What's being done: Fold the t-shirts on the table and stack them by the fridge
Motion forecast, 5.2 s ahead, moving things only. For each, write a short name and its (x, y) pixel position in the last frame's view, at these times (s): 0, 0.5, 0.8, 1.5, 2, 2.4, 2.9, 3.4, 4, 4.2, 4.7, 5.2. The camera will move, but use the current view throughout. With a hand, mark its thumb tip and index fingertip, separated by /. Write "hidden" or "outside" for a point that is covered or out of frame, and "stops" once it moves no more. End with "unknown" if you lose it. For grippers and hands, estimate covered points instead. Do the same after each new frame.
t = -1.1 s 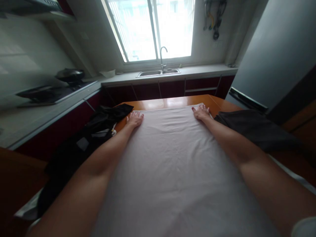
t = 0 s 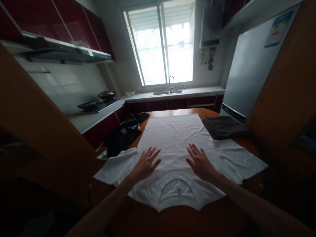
left hand: (160, 162)/(161, 152) (152, 184)/(153, 171) (150, 186)/(152, 174) (150, 188)/(152, 175) (149, 187)/(152, 177) (137, 180)/(140, 172) (106, 173)/(100, 172) (106, 173)/(104, 171) (153, 163)/(155, 157) (138, 146)/(140, 144) (143, 149)/(144, 145) (143, 149)/(141, 147)
right hand: (187, 161)/(187, 150) (199, 179)/(197, 166) (202, 183)/(199, 171) (202, 185)/(199, 173) (203, 185)/(199, 174) (204, 186)/(201, 175) (203, 186)/(200, 174) (204, 188)/(200, 176) (203, 185)/(201, 174) (203, 185)/(200, 174) (181, 181)/(176, 174) (152, 161)/(150, 158)

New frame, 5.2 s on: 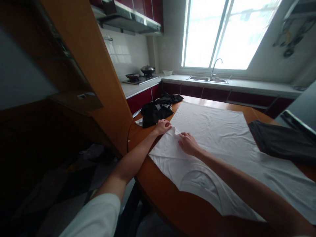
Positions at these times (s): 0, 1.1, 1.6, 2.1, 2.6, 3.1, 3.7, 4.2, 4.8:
left hand: (171, 126)/(170, 125) (173, 130)/(176, 127) (171, 127)/(171, 121) unknown
right hand: (179, 141)/(178, 138) (181, 140)/(181, 134) (183, 137)/(183, 131) (182, 138)/(183, 132) (182, 139)/(183, 133) (183, 139)/(181, 133) (183, 139)/(181, 134) (182, 139)/(181, 134) (184, 153)/(183, 153)

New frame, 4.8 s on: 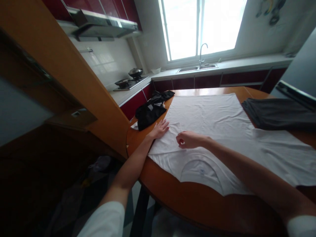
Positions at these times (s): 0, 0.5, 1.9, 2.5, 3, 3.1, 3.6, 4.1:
left hand: (169, 127)/(169, 122) (169, 127)/(169, 122) (175, 130)/(179, 125) (174, 128)/(177, 123) (166, 123)/(168, 120) (164, 122)/(166, 119) (163, 125)/(164, 121) (161, 123)/(163, 119)
right hand: (181, 146)/(181, 147) (186, 147)/(183, 148) (181, 136)/(176, 131) (168, 154)/(163, 148) (167, 157)/(163, 145) (167, 155)/(163, 144) (168, 151)/(166, 143) (171, 140)/(170, 133)

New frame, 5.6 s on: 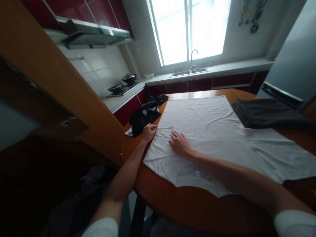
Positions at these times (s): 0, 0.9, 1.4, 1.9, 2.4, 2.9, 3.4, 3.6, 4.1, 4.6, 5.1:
white t-shirt: (197, 134) (197, 134) (197, 134) (197, 131) (197, 131) (197, 131) (194, 128) stops
left hand: (157, 128)/(158, 127) (165, 133)/(166, 127) (167, 132)/(169, 126) (168, 134)/(169, 127) (171, 136)/(172, 128) (171, 136)/(172, 127) (171, 136)/(172, 128) (171, 136)/(172, 127) (172, 136)/(172, 128) (191, 147)/(198, 143) (212, 150)/(215, 152)
right hand: (169, 141)/(169, 135) (171, 142)/(168, 136) (171, 144)/(169, 137) (170, 144)/(169, 136) (178, 124)/(176, 125) (305, 144)/(302, 140) (303, 154)/(304, 154) (295, 140)/(292, 139) (245, 113)/(241, 114) (226, 127)/(224, 126) (226, 130)/(225, 129)

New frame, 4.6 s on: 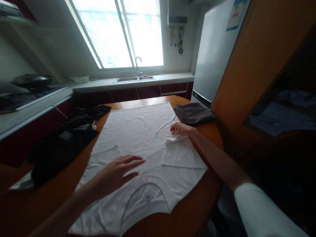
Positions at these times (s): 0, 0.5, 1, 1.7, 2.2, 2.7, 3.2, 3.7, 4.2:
left hand: (138, 172)/(146, 163) (162, 163)/(166, 164) (162, 166)/(164, 168) (190, 143)/(187, 131) (206, 164)/(204, 145) (190, 160)/(191, 147) (125, 153)/(125, 145) (129, 154)/(128, 146) (123, 153)/(120, 146)
right hand: (173, 134)/(171, 133) (173, 136)/(173, 136) (172, 129)/(171, 129) (187, 116)/(182, 116) (186, 115)/(182, 116) (182, 119)/(178, 118) (166, 137)/(164, 131) (162, 151)/(166, 139) (166, 142)/(172, 134)

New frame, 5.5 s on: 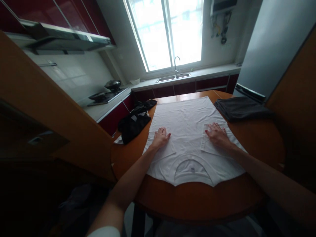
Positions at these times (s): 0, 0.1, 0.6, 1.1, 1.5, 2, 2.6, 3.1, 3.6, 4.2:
left hand: (169, 134)/(165, 129) (168, 134)/(165, 129) (168, 134)/(165, 129) (169, 133)/(166, 128) (172, 135)/(170, 128) (178, 149)/(183, 139) (150, 174)/(168, 166) (137, 168)/(149, 162) (140, 169)/(146, 168) (138, 174)/(143, 175)
right hand: (206, 131)/(208, 125) (206, 131)/(207, 126) (205, 131)/(206, 126) (204, 133)/(205, 126) (201, 134)/(200, 128) (205, 157)/(198, 151) (232, 174)/(221, 170) (247, 169)/(232, 165) (251, 166)/(240, 163) (255, 171)/(245, 168)

